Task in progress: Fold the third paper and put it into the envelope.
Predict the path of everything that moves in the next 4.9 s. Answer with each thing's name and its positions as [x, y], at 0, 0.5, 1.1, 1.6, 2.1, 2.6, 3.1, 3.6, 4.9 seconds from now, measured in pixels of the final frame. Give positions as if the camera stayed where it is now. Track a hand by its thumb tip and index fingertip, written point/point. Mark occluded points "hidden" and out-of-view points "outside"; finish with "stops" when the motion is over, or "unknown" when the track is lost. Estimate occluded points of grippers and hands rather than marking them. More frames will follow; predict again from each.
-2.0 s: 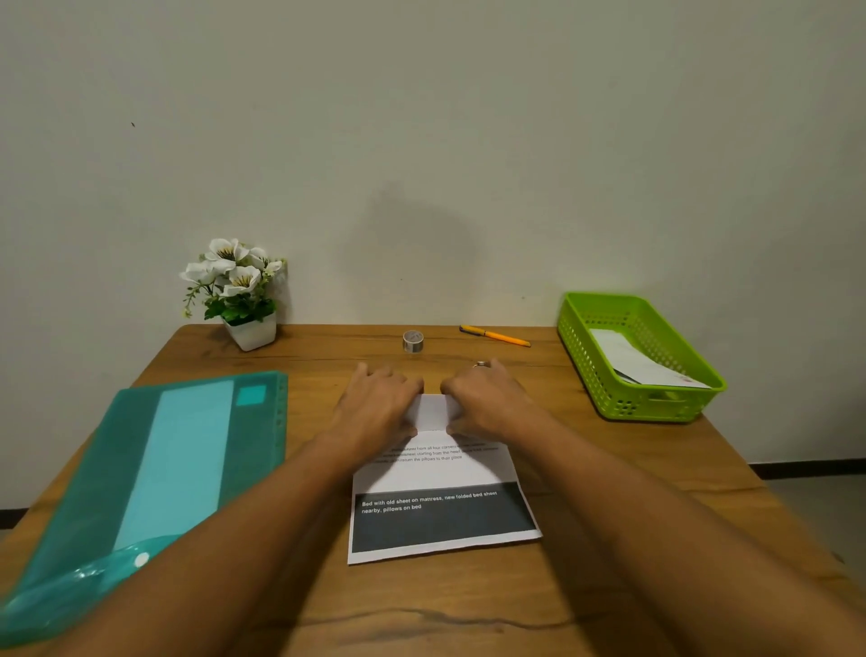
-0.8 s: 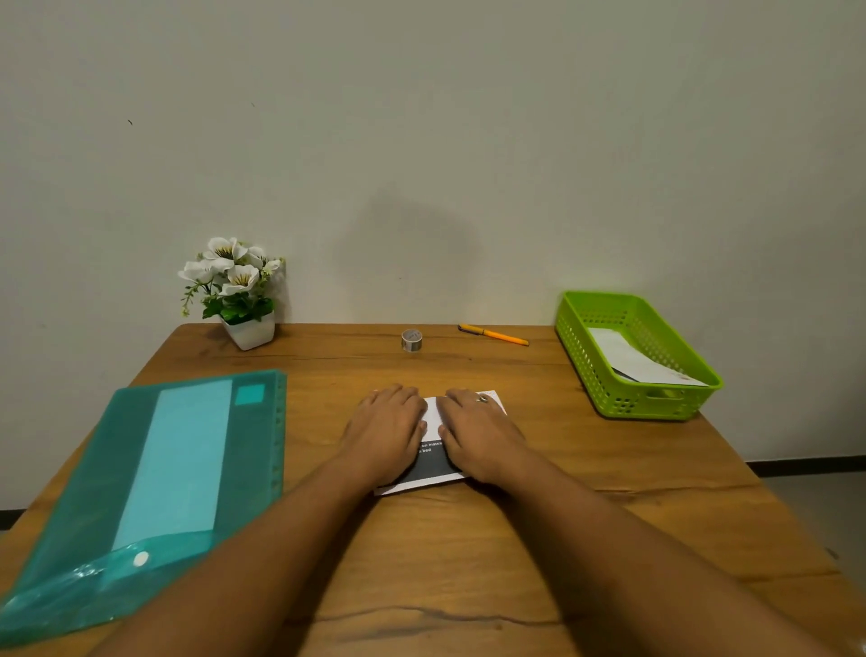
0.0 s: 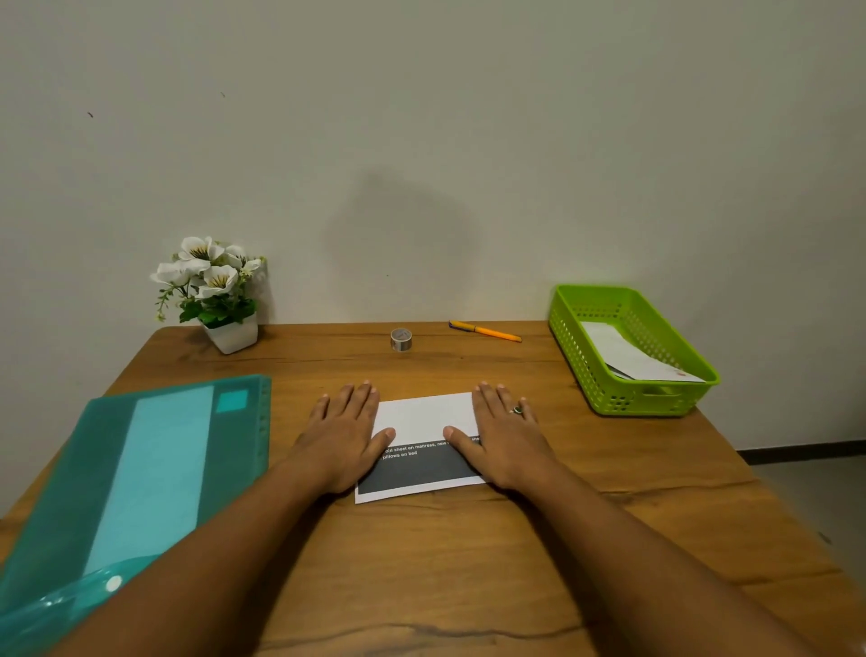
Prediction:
printed paper sheet: [424, 444] [434, 444] [435, 453] [435, 451] [428, 452] [433, 440] [431, 417] [418, 415] [420, 412]
left hand: [390, 426]/[375, 384] [407, 438]/[400, 393] [409, 453]/[410, 401] [411, 448]/[415, 390] [419, 441]/[415, 386] [381, 439]/[380, 381] [382, 412]/[392, 390] [408, 408]/[409, 382] [378, 414]/[369, 377]
right hand: [450, 424]/[477, 384] [450, 438]/[450, 392] [450, 443]/[437, 391] [450, 444]/[438, 392] [419, 439]/[418, 387] [489, 442]/[494, 405] [485, 400]/[479, 396] [428, 411]/[432, 391] [456, 416]/[472, 379]

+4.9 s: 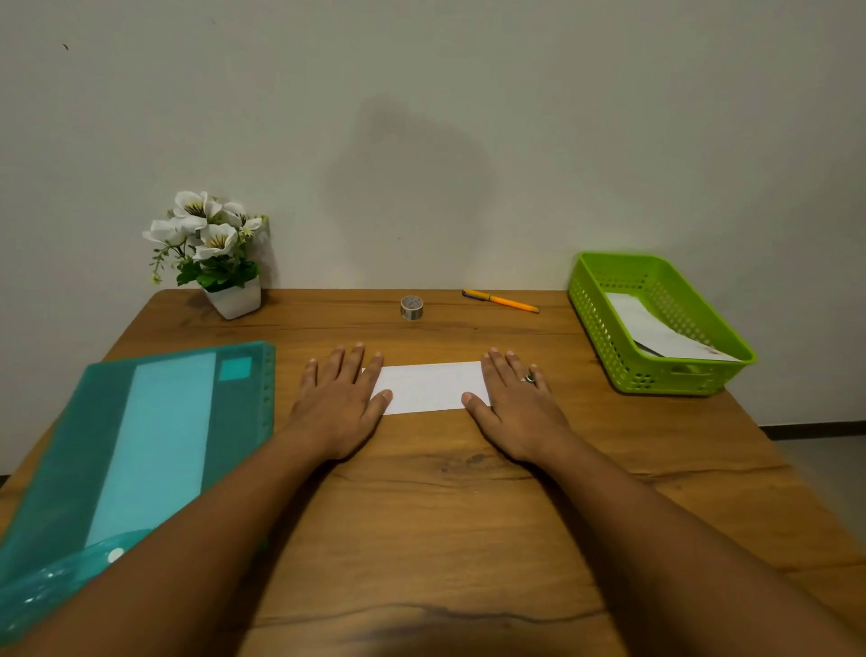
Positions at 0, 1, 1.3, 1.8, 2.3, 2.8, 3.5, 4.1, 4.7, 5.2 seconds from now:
printed paper sheet: [432, 386] [433, 388] [431, 388] [434, 395] [438, 397] [409, 373] [380, 326] [388, 348] [436, 329] [395, 323]
left hand: [387, 387]/[378, 347] [386, 387]/[377, 349] [394, 391]/[383, 354] [393, 390]/[385, 370] [403, 322]/[410, 320] [388, 255]/[391, 261] [307, 233]/[311, 245] [417, 276]/[414, 268] [403, 251]/[396, 230] [381, 216]/[385, 225]
right hand: [469, 391]/[487, 352] [477, 389]/[488, 353] [470, 392]/[491, 352] [467, 398]/[489, 353] [420, 343]/[415, 342] [403, 282]/[414, 320] [483, 335]/[472, 347] [426, 256]/[415, 258] [443, 244]/[432, 278] [430, 286]/[432, 320]

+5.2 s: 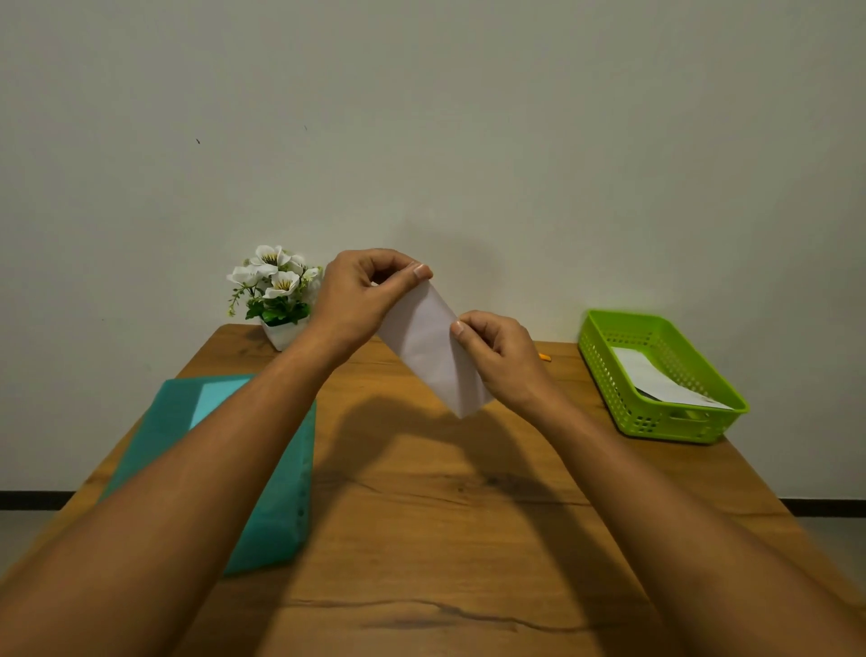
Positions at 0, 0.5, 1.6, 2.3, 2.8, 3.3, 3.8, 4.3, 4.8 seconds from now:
printed paper sheet: [430, 345] [438, 371] [449, 416] [440, 418] [431, 426] stops
long white envelope: [216, 398] [216, 398] [216, 398] [216, 398] [216, 398] [216, 398] [191, 460] [196, 467] [201, 489]
teal plastic folder: [203, 463] [203, 463] [203, 463] [203, 463] [218, 470] [213, 480] [211, 485] [211, 485] [209, 477]
left hand: [424, 267]/[426, 274] [385, 321]/[387, 311] [436, 415]/[431, 384] [404, 417]/[396, 382] [179, 470]/[177, 464] [171, 575]/[192, 522] [163, 504]/[153, 518] [191, 555]/[174, 500] [185, 526]/[179, 507]
right hand: [457, 322]/[457, 351] [508, 366]/[497, 373] [463, 419]/[476, 389] [477, 419]/[498, 389] [208, 486]/[221, 451] [181, 529]/[205, 489] [206, 552]/[201, 525] [198, 520]/[199, 519] [231, 526]/[223, 513]

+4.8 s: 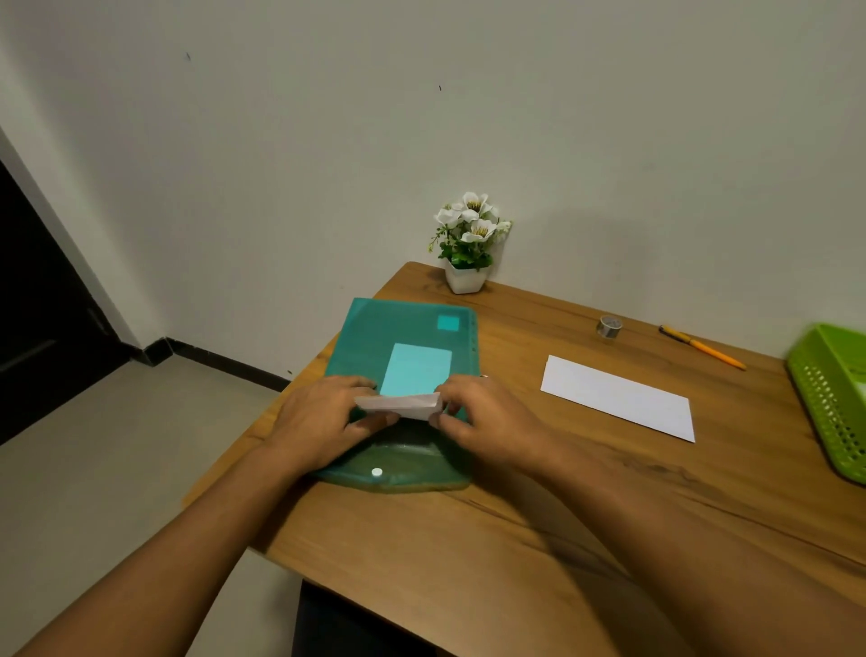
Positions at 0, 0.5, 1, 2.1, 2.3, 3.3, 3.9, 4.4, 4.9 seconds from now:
printed paper sheet: [618, 397] [618, 397] [618, 397] [618, 397] [618, 397] [618, 397] [665, 396] [721, 424] [712, 430]
long white envelope: [410, 383] [405, 346] [455, 270] [559, 304] [582, 310] [562, 333] stops
teal plastic folder: [402, 379] [397, 407] [408, 375] [391, 373] stops
left hand: [397, 407]/[383, 394] [400, 425]/[394, 396] [398, 399]/[381, 397] [529, 311]/[547, 292] [563, 321]/[572, 303] [601, 376]/[603, 359] [599, 377]/[593, 374] [607, 380]/[600, 380] [605, 378]/[599, 378]
right hand: [428, 420]/[422, 409] [438, 322]/[438, 332] [498, 278]/[488, 273] [618, 322]/[618, 300] [667, 337]/[647, 328] [618, 371]/[615, 372] [673, 423]/[683, 416] [699, 449]/[730, 419] [688, 461]/[711, 417]

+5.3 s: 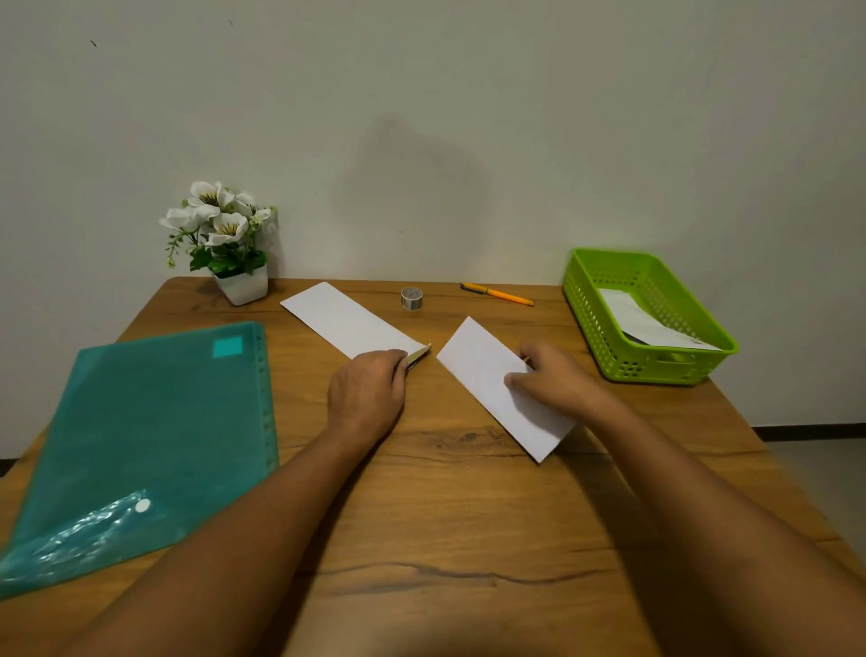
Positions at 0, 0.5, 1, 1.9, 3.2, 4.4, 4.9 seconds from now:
printed paper sheet: [503, 386] [476, 389] [465, 399] [437, 394] [440, 385] [436, 402] [435, 395]
long white envelope: [355, 325] [348, 326] [345, 327] [344, 330] [344, 325] [356, 326] [376, 330]
left hand: [403, 356]/[402, 350] [397, 355]/[399, 354] [397, 353]/[397, 354] [404, 367]/[402, 362] [420, 372]/[404, 343] [396, 366]/[393, 354] [412, 373]/[418, 353]
right hand: [510, 375]/[515, 374] [487, 375]/[481, 361] [475, 381]/[468, 371] [427, 378]/[427, 375] [424, 364]/[424, 362] [447, 402]/[444, 389] [436, 384]/[441, 357]

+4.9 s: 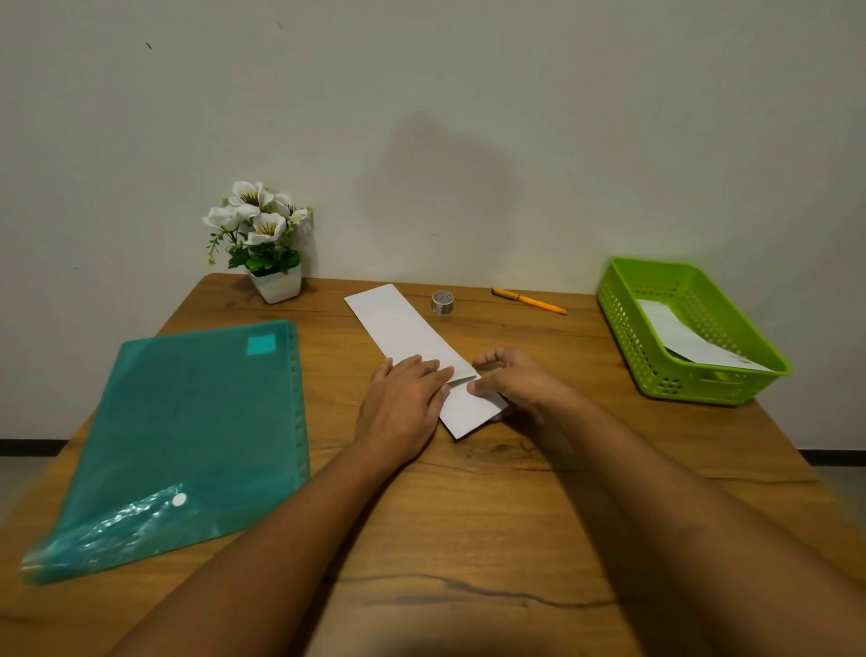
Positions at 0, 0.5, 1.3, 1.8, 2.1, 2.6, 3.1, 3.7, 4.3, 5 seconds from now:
printed paper sheet: [467, 405] [462, 396] [453, 383] hidden hidden hidden hidden hidden hidden hidden
long white envelope: [407, 335] [403, 333] [408, 333] [415, 333] [456, 298] [463, 236] [454, 297] [453, 304] [484, 331] [482, 421]
left hand: [443, 380]/[448, 360] [439, 379]/[443, 365] [439, 377]/[447, 362] [448, 372]/[445, 351] [445, 296]/[439, 249] [427, 185]/[438, 189] [429, 245]/[425, 226] [452, 216]/[455, 211] [417, 233]/[423, 234] [398, 376]/[398, 370]
right hand: [466, 393]/[471, 365] [474, 417]/[475, 377] [458, 377]/[463, 373] [471, 366]/[468, 366] [490, 270]/[476, 279] [494, 154]/[495, 143] [484, 243]/[485, 223] [475, 215]/[470, 216] [476, 263]/[480, 253] [466, 385]/[456, 369]

